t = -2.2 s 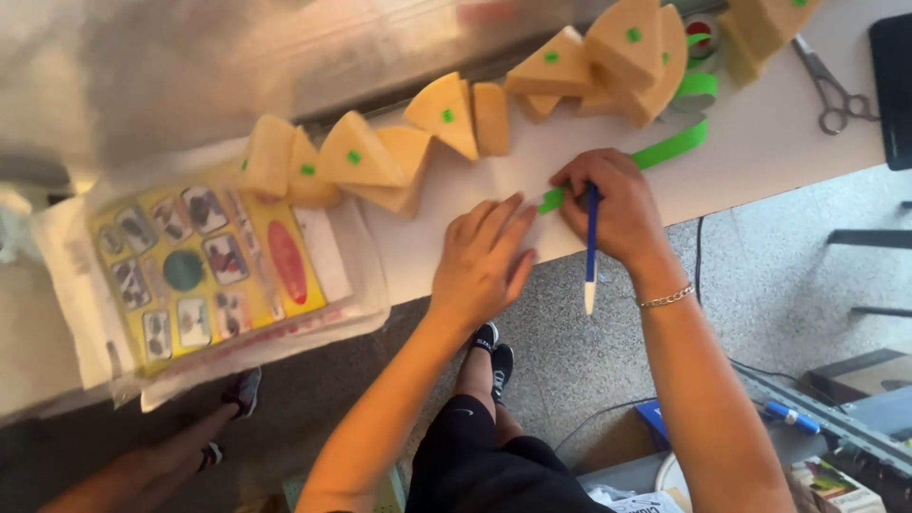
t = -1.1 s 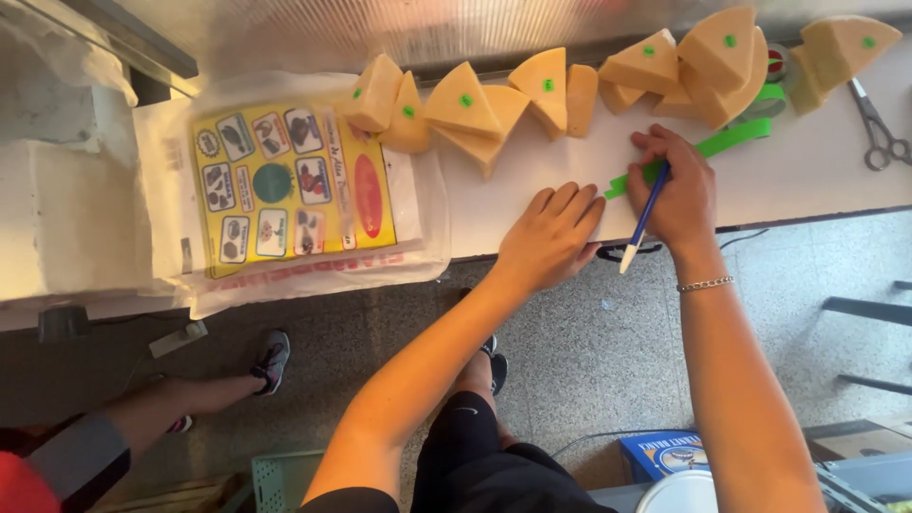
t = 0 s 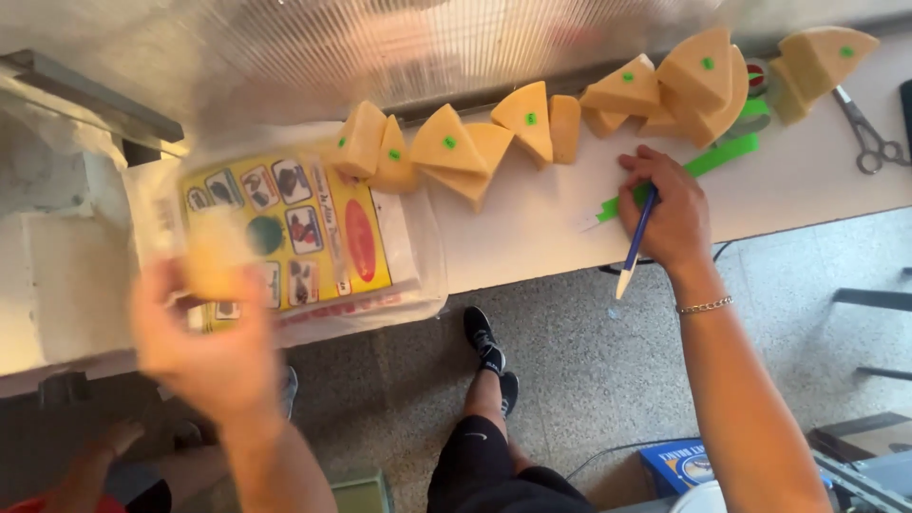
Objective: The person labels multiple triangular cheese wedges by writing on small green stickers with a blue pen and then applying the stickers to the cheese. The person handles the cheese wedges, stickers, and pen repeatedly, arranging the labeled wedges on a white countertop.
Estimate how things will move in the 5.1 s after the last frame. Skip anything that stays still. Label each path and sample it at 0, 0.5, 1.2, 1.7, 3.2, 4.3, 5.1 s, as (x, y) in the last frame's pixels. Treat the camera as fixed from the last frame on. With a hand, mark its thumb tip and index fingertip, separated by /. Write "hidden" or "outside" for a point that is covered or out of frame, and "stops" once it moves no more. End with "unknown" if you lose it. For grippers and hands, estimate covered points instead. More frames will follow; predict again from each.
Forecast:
blue pen with white cap: (637, 239) (636, 238) (675, 237) (687, 191) (683, 202) stops
strip of green stickers: (701, 165) (692, 159) (675, 147) (672, 148) (658, 160) stops
cheese wedge: (218, 254) (508, 215) (491, 236) stops
left hand: (265, 264)/(194, 253) (510, 227)/(516, 212) (568, 240)/(589, 215) (564, 237)/(584, 217) stops
right hand: (628, 189)/(631, 186) (618, 186)/(626, 183) (643, 179)/(621, 177) (587, 202)/(605, 200) (581, 205)/(611, 216) stops

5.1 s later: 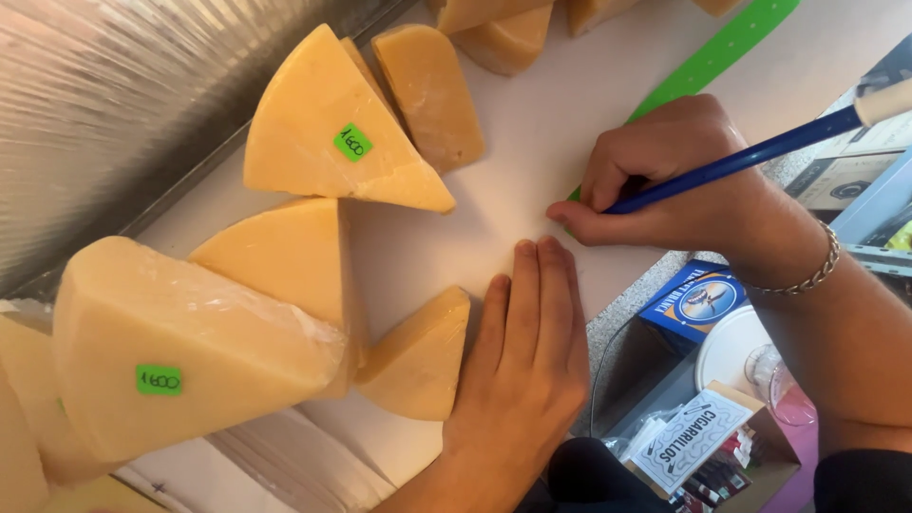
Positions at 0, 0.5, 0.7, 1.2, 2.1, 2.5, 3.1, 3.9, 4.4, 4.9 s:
blue pen with white cap: (770, 150) (763, 147) (768, 143) (801, 143) (779, 261) (788, 235) (781, 228) (765, 246) (771, 219) (770, 210)
strip of green stickers: (684, 81) (678, 80) (678, 79) (694, 68) (854, 14) outside (873, 42) (857, 51) (835, 51) (845, 55)
small green price sticker: hidden (572, 225) (572, 225) (572, 225) (600, 141) (615, 150) (580, 156) (553, 167) hidden hidden
left hand: (561, 333)/(559, 252) (557, 334)/(560, 253) (559, 331)/(561, 253) (563, 332)/(562, 251) (626, 351)/(634, 298) (664, 201)/(662, 151) (637, 181)/(609, 160) (611, 192)/(597, 178) (627, 310)/(628, 303) (394, 457)/(395, 443)
right hand: (547, 207)/(615, 213) (557, 194)/(622, 209) (560, 192)/(626, 209) (603, 189)/(630, 175) (653, 162)/(763, 135) (655, 146)/(748, 126) (642, 157)/(736, 132) (630, 178)/(713, 155) (630, 142)/(717, 126) (636, 128)/(730, 111)

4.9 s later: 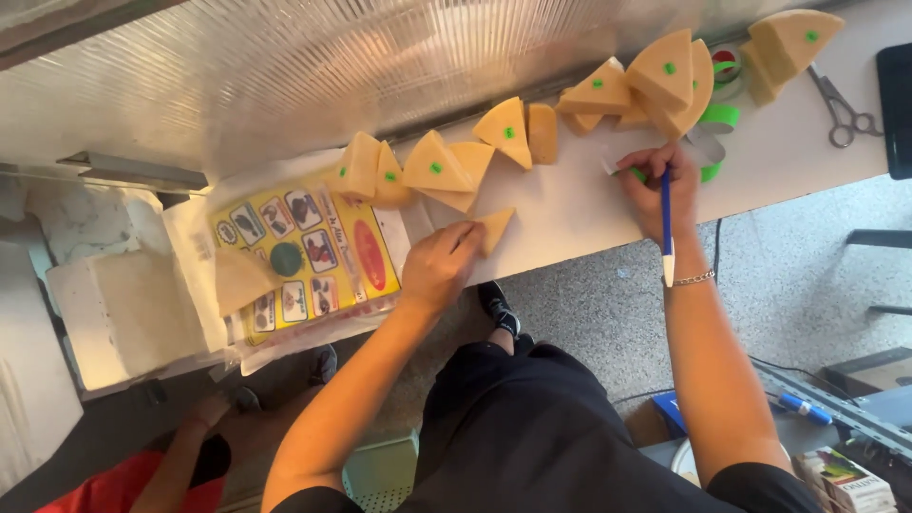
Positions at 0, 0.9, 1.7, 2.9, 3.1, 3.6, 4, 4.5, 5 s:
blue pen with white cap: (667, 225) (615, 246) (621, 220) (595, 230) (610, 220) (630, 222) (649, 224) (624, 237) (673, 248)
strip of green stickers: (708, 170) (683, 178) (703, 183) (682, 164) (694, 150) (684, 143) (671, 143) (668, 145) (655, 164)
cheese wedge: (487, 231) (497, 240) (809, 88) (794, 122) stops
cheese wedge: (242, 281) (242, 281) (242, 281) (523, 216) (536, 231) (518, 236) stops
left hand: (477, 235)/(480, 229) (514, 257)/(484, 225) (835, 153)/(834, 105) (565, 233)/(528, 191) (569, 254)/(525, 201) (596, 239)/(609, 215) (592, 247)/(605, 224) (586, 247)/(600, 216) (582, 248)/(595, 216)
right hand: (624, 170)/(660, 175) (586, 195)/(607, 197) (609, 199)/(604, 197) (588, 195)/(605, 192) (599, 185)/(618, 182) (609, 178)/(633, 187) (630, 165)/(646, 183) (615, 192)/(636, 201) (648, 209)/(625, 216)

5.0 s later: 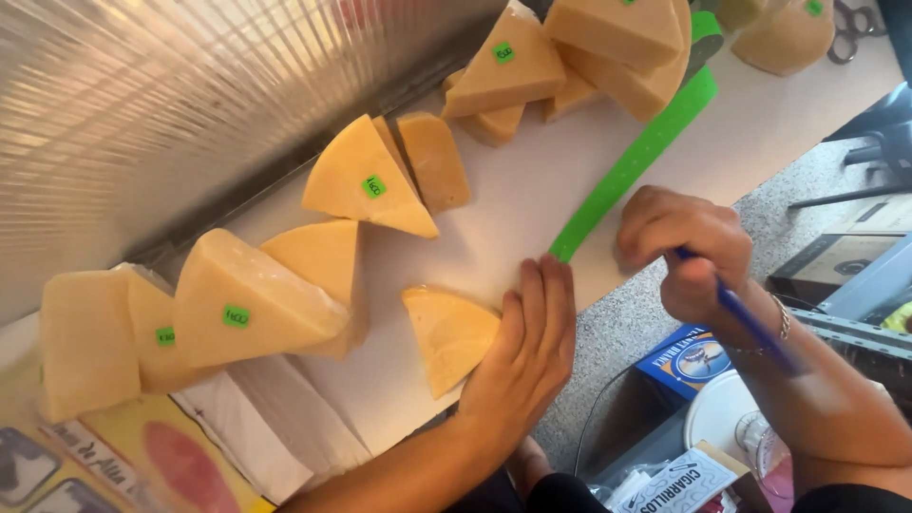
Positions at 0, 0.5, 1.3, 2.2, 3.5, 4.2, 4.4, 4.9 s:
blue pen with white cap: (762, 335) (699, 204) (703, 198) (704, 203) (703, 204) (702, 206) (694, 218) (654, 309)
strip of green stickers: (637, 161) (652, 136) (643, 143) (640, 146) (638, 150) (640, 151) (646, 144) (722, 144)
small green price sticker: hidden hidden hidden hidden (556, 248) (556, 248) (556, 248) (578, 247)
right hand: (690, 271)/(623, 269) (548, 249)/(568, 232) (540, 240)/(586, 242) (546, 232)/(594, 244) (551, 225)/(599, 240) (552, 229)/(601, 240) (596, 213)/(587, 212) (593, 237)/(628, 241)

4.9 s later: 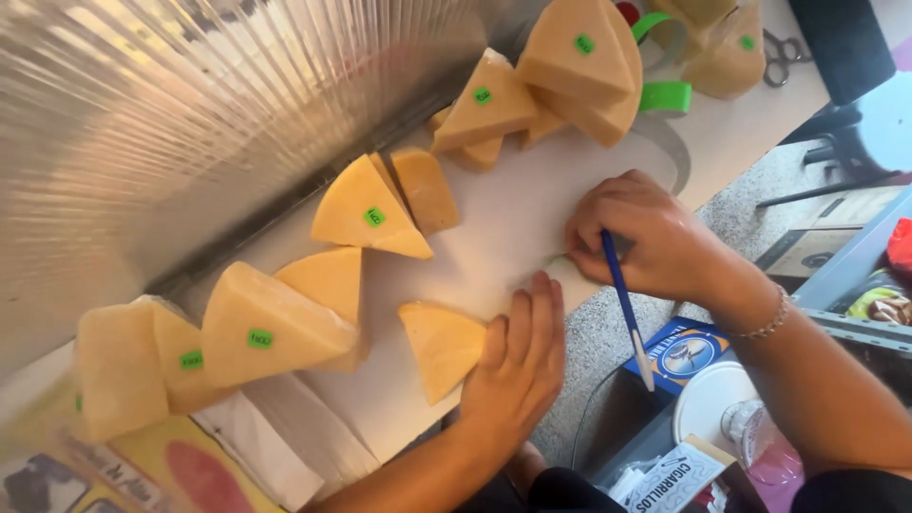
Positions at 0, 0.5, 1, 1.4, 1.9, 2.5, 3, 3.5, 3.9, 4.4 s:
blue pen with white cap: (627, 309) (684, 327) (693, 354) (681, 337) (608, 313) (612, 314) (606, 360) (600, 347) (604, 299) (608, 237)
strip of green stickers: (674, 164) (692, 163) (673, 177) (673, 163) (696, 164) (708, 167) (708, 150) (670, 31) (676, 106) (688, 143)
cheese wedge: (442, 346) (442, 346) (442, 346) (442, 346) (444, 349) (457, 346) (699, 206) (790, 106) outside outside
small green price sticker: (558, 257) (582, 255) (561, 279) (528, 297) (489, 318) (444, 343) (668, 197) (715, 94) (745, 28) outside
left hand: (547, 337)/(548, 282) (588, 267)/(580, 232) (559, 284)/(559, 262) (508, 311)/(510, 304) (432, 361)/(432, 356) (484, 359)/(410, 319) (677, 243)/(672, 136) (763, 156)/(760, 74) outside (752, 329)/(740, 299)
right hand: (570, 248)/(601, 251) (584, 258)/(636, 260) (579, 284)/(637, 292) (573, 266)/(631, 279) (551, 226)/(591, 256) (558, 233)/(599, 254) (588, 230)/(595, 216) (667, 208)/(682, 210) (646, 197)/(668, 212) (564, 245)/(583, 247)

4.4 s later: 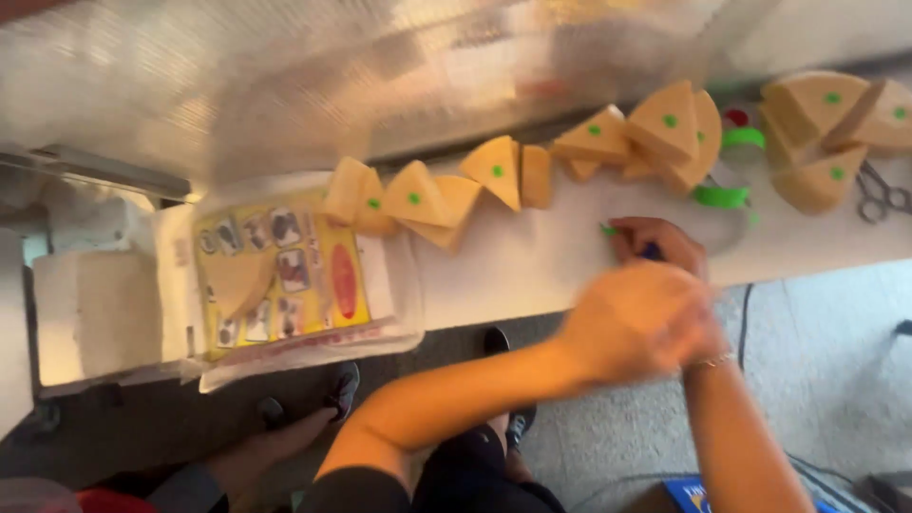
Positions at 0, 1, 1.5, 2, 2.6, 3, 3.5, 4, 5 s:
blue pen with white cap: (651, 252) (612, 292) (615, 282) (642, 225) (647, 255) (639, 255) (642, 256) stops
strip of green stickers: (734, 207) (649, 198) (611, 191) (616, 197) (622, 205) (612, 210) (616, 213) stops
left hand: (701, 320)/(702, 298) (560, 262)/(563, 230) (541, 289)/(548, 263) (524, 278)/(540, 258) (515, 278)/(537, 263) stops
right hand: (617, 245)/(630, 252) (589, 233)/(615, 247) (579, 229)/(611, 240) (544, 225)/(539, 239) (546, 249)/(572, 257) (546, 250)/(569, 254) (547, 252)/(572, 261) stops

